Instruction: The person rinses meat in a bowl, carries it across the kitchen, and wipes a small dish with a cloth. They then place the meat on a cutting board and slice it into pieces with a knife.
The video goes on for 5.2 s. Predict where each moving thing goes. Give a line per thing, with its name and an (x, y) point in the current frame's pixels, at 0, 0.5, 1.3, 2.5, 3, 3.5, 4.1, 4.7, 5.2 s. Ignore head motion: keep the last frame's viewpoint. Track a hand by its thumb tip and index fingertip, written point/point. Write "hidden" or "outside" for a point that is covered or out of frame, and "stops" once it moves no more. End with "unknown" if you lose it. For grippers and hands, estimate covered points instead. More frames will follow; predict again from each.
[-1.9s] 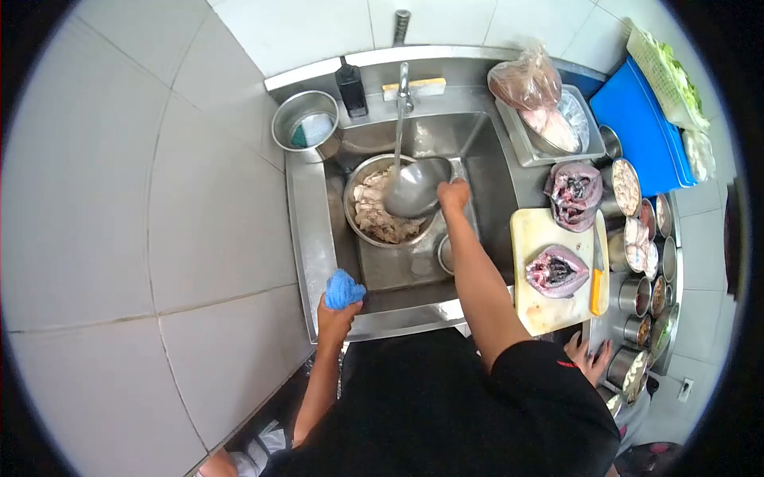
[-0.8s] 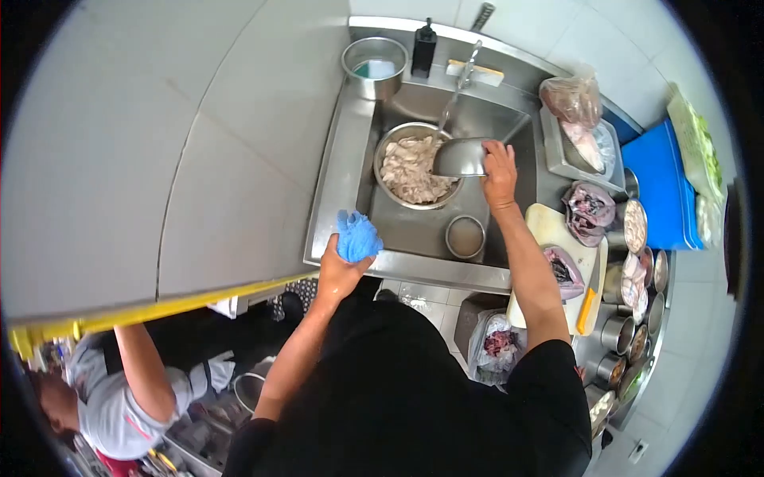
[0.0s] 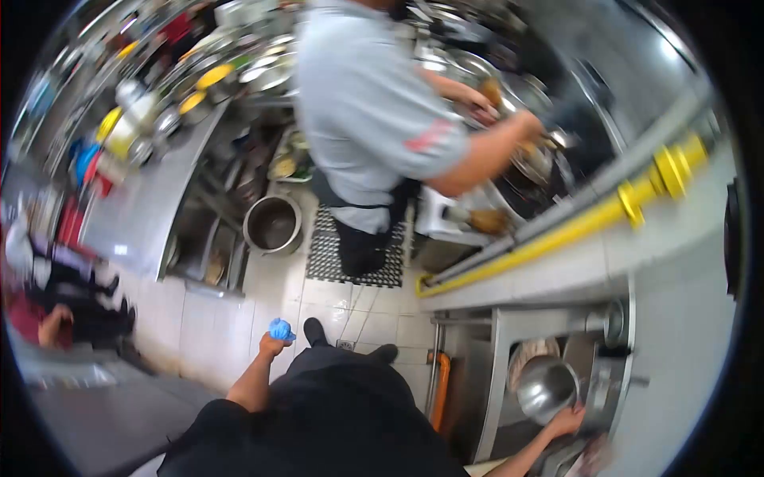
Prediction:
steel mixing bowl: (547, 389) (269, 297) (106, 307) (82, 194) (73, 139) (68, 130) (105, 110) (157, 62) (180, 38)
bright blue cloth: (281, 330) (244, 374) (203, 410) (81, 295) (90, 272) (86, 232) (112, 113) (148, 69) (183, 31)
left hand: (293, 341)/(282, 334) (254, 372)/(247, 376) (199, 399)/(203, 404) (82, 292)/(82, 296) (87, 277)/(88, 280) (81, 234)/(84, 236) (109, 118)/(111, 116) (148, 68)/(150, 67) (179, 35)/(183, 34)
right hand: (574, 407)/(580, 400) (288, 305)/(288, 305) (114, 300)/(117, 305) (83, 196)/(86, 196) (74, 144)/(75, 143) (73, 129)/(72, 129) (108, 104)/(108, 106) (162, 61)/(164, 62) (182, 36)/(184, 37)

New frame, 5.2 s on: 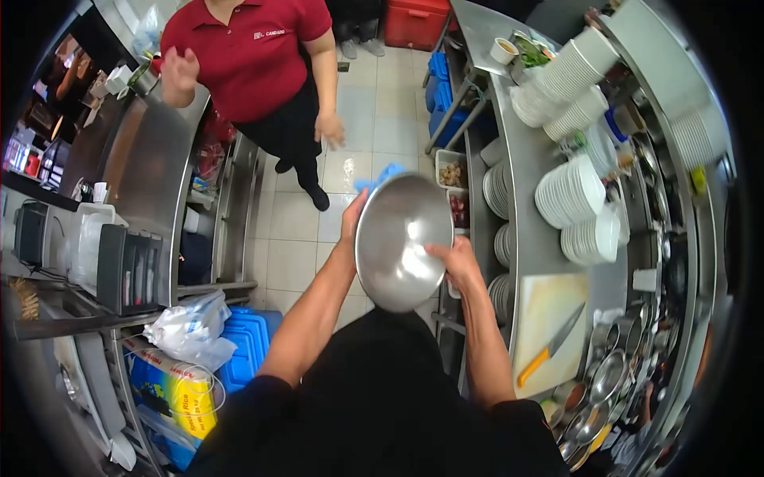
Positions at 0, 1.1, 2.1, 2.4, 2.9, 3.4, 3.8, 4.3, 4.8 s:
steel mixing bowl: (405, 241) (444, 29) hidden hidden hidden hidden hidden hidden hidden
bright blue cloth: (380, 179) (343, 136) (456, 102) (462, 148) (506, 230) (550, 261) (544, 239) stops
white square dish: (581, 185) (581, 185) (581, 185) (581, 185) (588, 190) (614, 182) (607, 188) (588, 267) (572, 330)
left hand: (364, 201)/(391, 201) (354, 115)/(351, 122) (470, 87)/(472, 98) (491, 130)/(490, 133) (589, 175)/(589, 169) (603, 162)/(611, 175) (600, 169)/(603, 186) (594, 246)/(587, 255) (582, 306)/(577, 306)
right hand: (429, 251)/(429, 245) (451, 37)/(449, 40) (479, 87)/(468, 91) (476, 145)/(475, 152) (534, 218)/(530, 224) (574, 244)/(577, 250) (571, 237)/(573, 262) outside unknown

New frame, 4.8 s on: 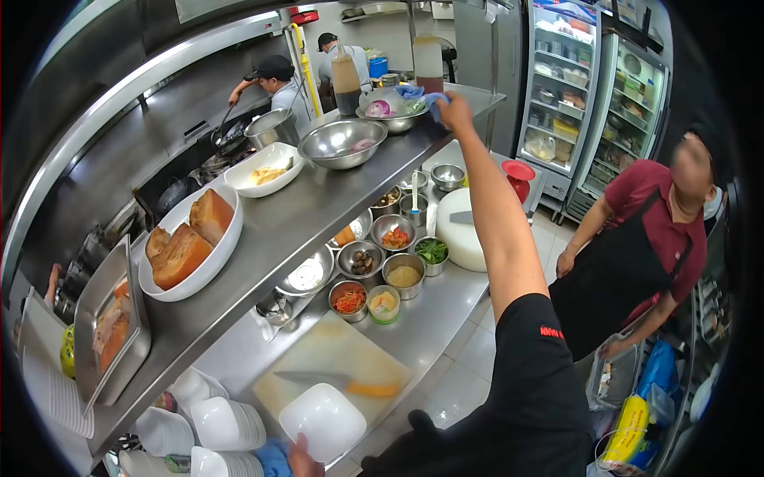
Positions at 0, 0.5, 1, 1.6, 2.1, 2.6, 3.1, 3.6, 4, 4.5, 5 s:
white square dish: (322, 422) (322, 417) (334, 373) (336, 354) (327, 347) (317, 366) (432, 320) stops
pale blue cloth: (427, 100) (449, 106) (469, 158) (381, 351) (343, 373) (335, 385) (451, 336) (466, 313) (330, 187) (264, 220) (259, 222)
left hand: (297, 432)/(297, 421) (303, 416)/(305, 409) (312, 387)/(301, 374) (310, 356)/(302, 340) (324, 376)/(295, 354) (296, 379)/(299, 372) (419, 367)/(404, 357) (383, 413)/(373, 405) (386, 382)/(382, 367) (379, 358)/(373, 344) (331, 252)/(320, 242)
right hand: (436, 100)/(440, 93) (473, 87)/(478, 81) (463, 163)/(475, 146) (388, 347)/(379, 341) (341, 351)/(342, 342) (341, 370)/(342, 354) (449, 321)/(454, 315) (463, 291)/(474, 279) (315, 199)/(308, 166) (322, 254)/(307, 229) (487, 252)/(481, 249)

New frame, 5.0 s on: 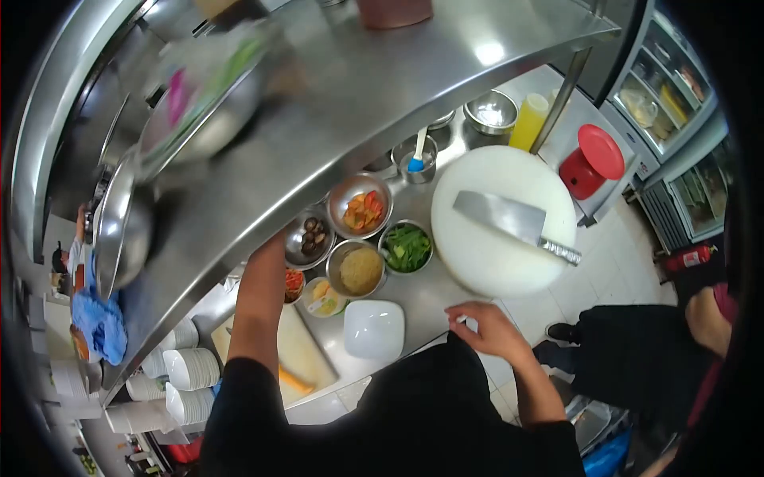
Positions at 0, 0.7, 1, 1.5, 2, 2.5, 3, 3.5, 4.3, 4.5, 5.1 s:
bright blue cloth: (226, 399) (226, 399) (226, 399) (226, 399) (226, 396) (293, 424) (296, 429) (398, 435) (331, 349) stops
steel cleaver: (506, 218) (508, 214) (516, 216) (523, 191) (399, 326) (306, 392) (346, 448) (400, 371) (540, 268) (540, 264) (505, 219)
browned block of pork: hidden (339, 158) (474, 210) (482, 269) (485, 273) (485, 273) (485, 273) (485, 273) (490, 271) (499, 259) (506, 260)
left hand: (295, 201)/(286, 185) (365, 174)/(332, 129) (478, 216)/(485, 184) (499, 331)/(496, 311) (231, 394)/(219, 390) (278, 435)/(272, 424) (272, 452)/(273, 428) (383, 422)/(392, 427) (475, 295)/(472, 253) (496, 277)/(484, 238) (507, 273)/(495, 252)
right hand: (455, 323)/(450, 311) (533, 242)/(540, 222) (530, 241)/(549, 208) (555, 226)/(561, 217) (417, 377)/(417, 371) (318, 418)/(317, 414) (372, 470)/(382, 465) (434, 415)/(435, 413) (552, 297)/(555, 305) (557, 289)/(560, 298) (549, 266)/(549, 261)

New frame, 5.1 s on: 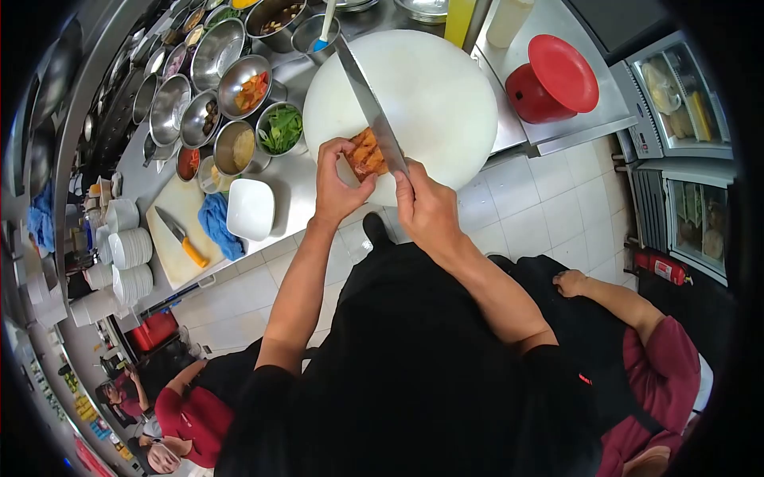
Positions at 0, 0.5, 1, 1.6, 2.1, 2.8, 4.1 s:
steel cleaver: (372, 107) (364, 119) (382, 162) (390, 181) (386, 152) (347, 118) (354, 142)
left hand: (371, 172)/(351, 143) (368, 172)/(349, 147) (349, 147)/(296, 96) (421, 72)/outside (344, 160)/(337, 135) (358, 177)/(347, 151) (342, 209)/(339, 192)
right hand: (400, 174)/(403, 168) (390, 175)/(399, 173) (421, 218)/(424, 215) (417, 216)/(422, 212) (412, 218)/(421, 218) (371, 183)/(378, 177) (381, 191)/(392, 191)

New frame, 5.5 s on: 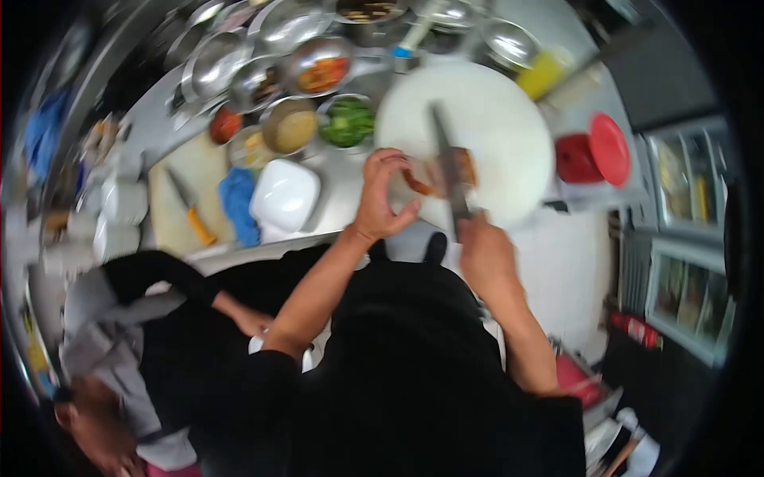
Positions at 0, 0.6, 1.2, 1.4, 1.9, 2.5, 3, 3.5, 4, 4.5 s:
steel cleaver: (450, 167) (512, 177) (519, 176) (520, 177) (522, 178) (500, 142) (474, 153) (477, 194) (496, 185) (532, 212)
browned block of pork: (446, 173) (452, 171) (452, 171) (452, 171) (452, 171) (455, 173) (455, 173) (459, 177) (459, 177) (467, 189)
left hand: (415, 197)/(407, 163) (236, 204)/(237, 198) (404, 214)/(391, 170) (421, 220)/(422, 181) (418, 204)/(425, 160) (457, 193)/(461, 150) (459, 181)/(459, 156) (518, 107)/(513, 45) (449, 150)/(472, 91) (426, 181)/(505, 175)
right hand: (465, 222)/(471, 226) (521, 204)/(519, 216) (525, 207)/(527, 218) (524, 209)/(525, 217) (525, 209)/(526, 218) (497, 202)/(499, 207) (479, 207)/(486, 211) (486, 244)/(488, 241) (503, 248)/(508, 246) (532, 248)/(530, 258)

